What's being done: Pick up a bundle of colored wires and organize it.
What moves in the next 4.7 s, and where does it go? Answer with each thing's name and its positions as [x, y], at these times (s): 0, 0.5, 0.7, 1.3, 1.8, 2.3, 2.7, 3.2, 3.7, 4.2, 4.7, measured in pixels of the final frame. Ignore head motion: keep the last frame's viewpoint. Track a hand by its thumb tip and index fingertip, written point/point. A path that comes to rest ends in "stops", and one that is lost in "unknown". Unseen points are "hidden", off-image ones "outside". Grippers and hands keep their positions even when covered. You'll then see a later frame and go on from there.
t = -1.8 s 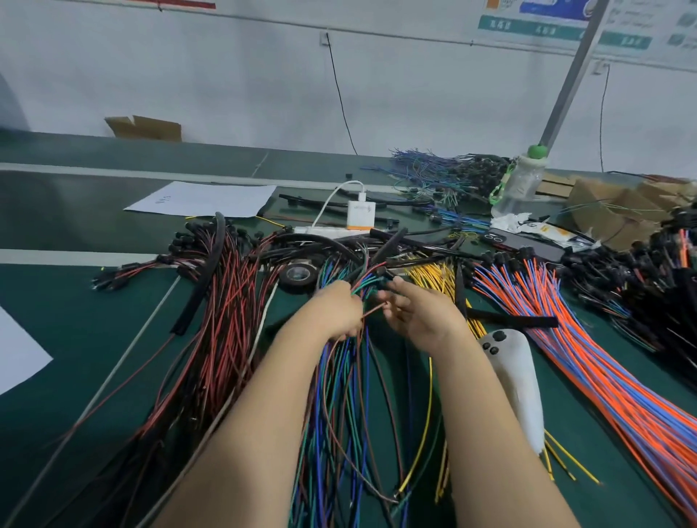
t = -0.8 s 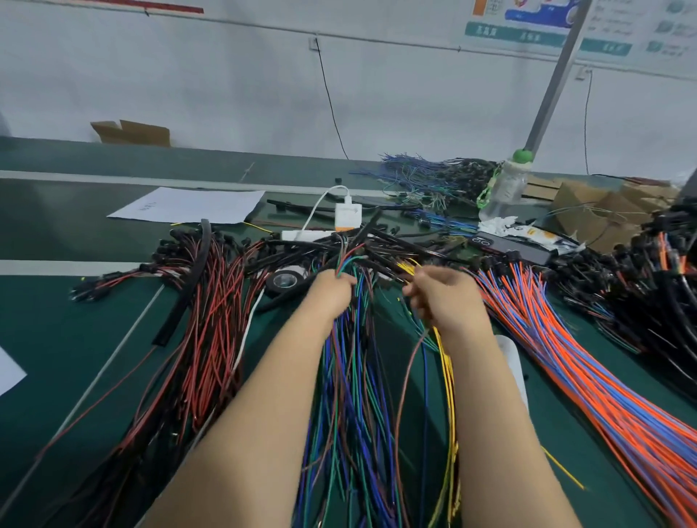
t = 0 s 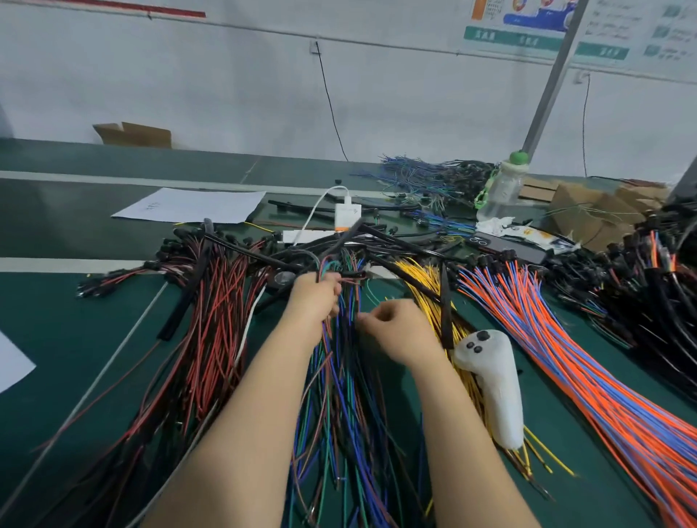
bundle of multicolored wires with connectors: [325, 285] [327, 236] [325, 248] [327, 189] [358, 313] [350, 231] [418, 174] [516, 286] [507, 264] [439, 182] [423, 276]
left hand: [330, 277]/[344, 277] [334, 229]/[348, 230] [331, 237]/[339, 242] [354, 128]/[335, 128] [361, 281]/[376, 288] [342, 173]/[360, 180] [430, 109]/[428, 101] [519, 240]/[541, 244] [499, 218]/[523, 226] [418, 167]/[426, 224] [363, 278]/[370, 307]
right hand: [359, 312]/[363, 326] [357, 282]/[361, 301] [344, 287]/[348, 287] [405, 322]/[417, 306] [377, 286]/[376, 291] [362, 249]/[361, 279] [533, 311]/[547, 307] [575, 305]/[569, 310] [523, 253]/[529, 279] [459, 150]/[439, 191] [431, 233]/[409, 252]

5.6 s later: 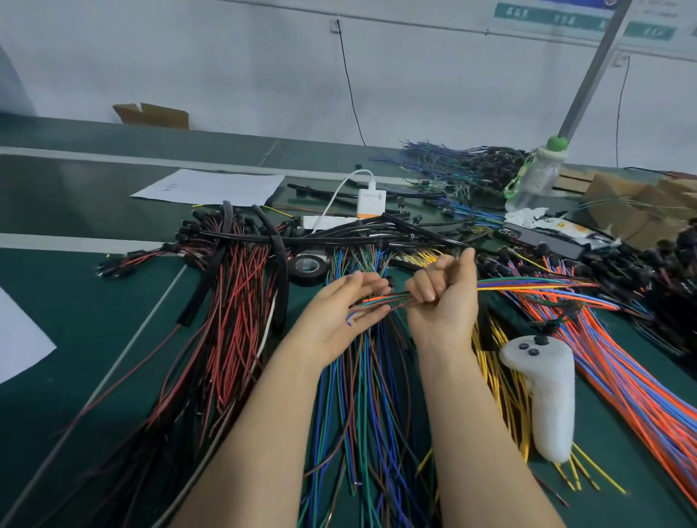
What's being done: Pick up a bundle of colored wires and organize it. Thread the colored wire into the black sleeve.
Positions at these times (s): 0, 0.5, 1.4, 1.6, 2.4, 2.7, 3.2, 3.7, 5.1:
bundle of multicolored wires with connectors: [479, 286] [494, 286] [504, 297] [502, 297] [478, 294] [496, 302] [505, 311] [508, 320] [503, 322]
left hand: [364, 272]/[383, 278] [393, 307]/[398, 308] [392, 315]/[395, 315] [392, 309]/[398, 307] [376, 274]/[389, 299] [390, 288]/[400, 302] [388, 314]/[395, 309] [399, 314]/[401, 309] [380, 287]/[394, 293]
right hand: [465, 248]/[438, 266] [483, 252]/[453, 269] [502, 265]/[467, 276] [491, 266]/[467, 278] [445, 257]/[425, 275] [486, 266]/[456, 278] [503, 275]/[467, 283] [508, 284]/[475, 288] [497, 285]/[469, 286]

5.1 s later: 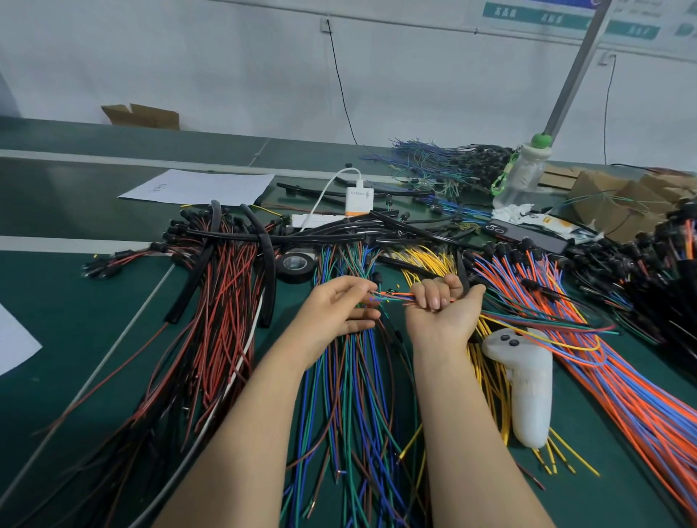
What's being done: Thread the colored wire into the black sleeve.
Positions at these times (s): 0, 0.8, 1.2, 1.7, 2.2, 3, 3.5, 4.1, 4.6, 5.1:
left hand: [366, 283]/[380, 288] [377, 286]/[391, 287] [371, 279]/[391, 285] [376, 282]/[385, 286] [375, 282]/[383, 286] [381, 297]/[378, 300] [378, 290]/[383, 296] [379, 291]/[386, 291] [376, 294]/[388, 294] [381, 297]/[387, 294]
right hand: [480, 279]/[452, 280] [453, 266]/[436, 271] [445, 265]/[427, 271] [441, 263]/[424, 270] [441, 261]/[423, 269] [453, 273]/[426, 277] [452, 271]/[428, 276] [450, 271]/[430, 274] [457, 271]/[432, 274] [448, 269]/[428, 274]

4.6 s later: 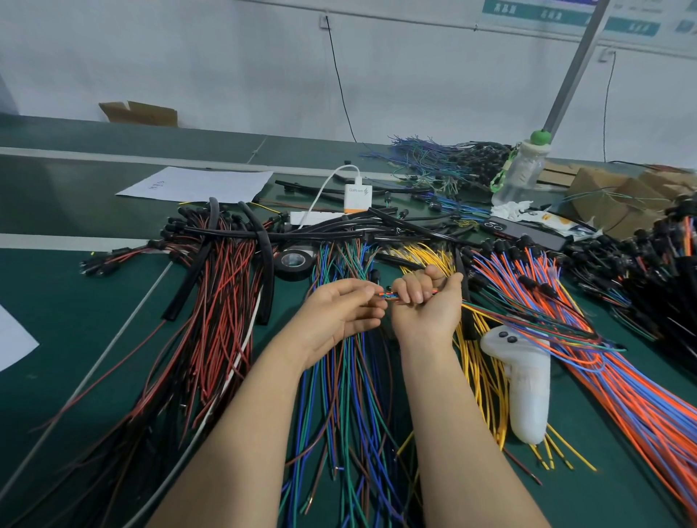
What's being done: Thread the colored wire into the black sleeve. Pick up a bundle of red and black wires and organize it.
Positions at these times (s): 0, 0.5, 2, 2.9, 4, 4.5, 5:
right hand: [456, 268]/[430, 271] [447, 266]/[426, 270] [436, 264]/[421, 268] [435, 265]/[423, 268] [434, 268]/[419, 271] [435, 271]/[423, 274] [429, 274]/[413, 276]

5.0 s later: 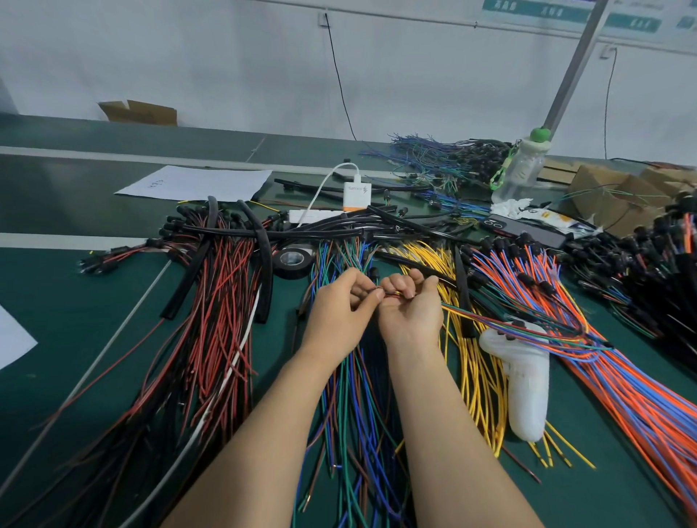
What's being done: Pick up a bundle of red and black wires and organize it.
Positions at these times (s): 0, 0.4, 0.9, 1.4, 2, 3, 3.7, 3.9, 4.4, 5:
left hand: [379, 291]/[376, 292] [373, 283]/[376, 288] [376, 293]/[380, 298] [373, 280]/[382, 282] [374, 286]/[379, 284] [374, 285]/[378, 286] [372, 278]/[384, 276] [368, 272]/[385, 270] [369, 272]/[379, 274] [370, 279]/[376, 276]
right hand: [428, 272]/[412, 274] [430, 267]/[410, 272] [425, 264]/[415, 266] [427, 259]/[404, 268] [415, 257]/[401, 265] [408, 255]/[390, 262] [400, 250]/[391, 254] [403, 249]/[392, 252] [403, 249]/[391, 256] [400, 252]/[389, 261]

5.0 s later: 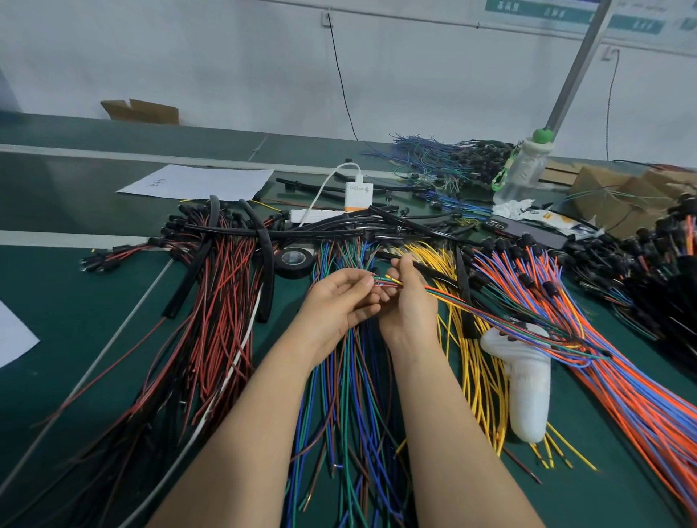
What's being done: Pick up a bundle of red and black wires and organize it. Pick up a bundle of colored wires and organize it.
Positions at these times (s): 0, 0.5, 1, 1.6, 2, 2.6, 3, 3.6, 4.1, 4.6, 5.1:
bundle of multicolored wires with connectors: [466, 304] [465, 301] [467, 304] [463, 300] [455, 297] [476, 301] [476, 303] [477, 313] stops
black sleeve tube: [268, 255] [268, 255] [268, 255] [268, 255] [268, 255] [268, 255] [268, 255] [268, 255] [268, 255] [268, 255] [280, 247]
left hand: [371, 279]/[377, 276] [377, 282]/[379, 286] [370, 279]/[374, 284] [349, 264]/[362, 267] [332, 255]/[369, 263] [378, 281]/[386, 291] [371, 272]/[384, 293] [381, 280]/[389, 282] [385, 282]/[399, 278] [351, 261]/[356, 264] [288, 275]/[282, 272]
right hand: [401, 252]/[390, 261] [385, 254]/[383, 272] [454, 255]/[437, 275] [444, 252]/[428, 267] [408, 248]/[394, 267] [450, 251]/[433, 265] [448, 254]/[429, 265] [454, 264]/[433, 267] [454, 263]/[437, 265] [452, 261]/[431, 263] [452, 264]/[430, 265]

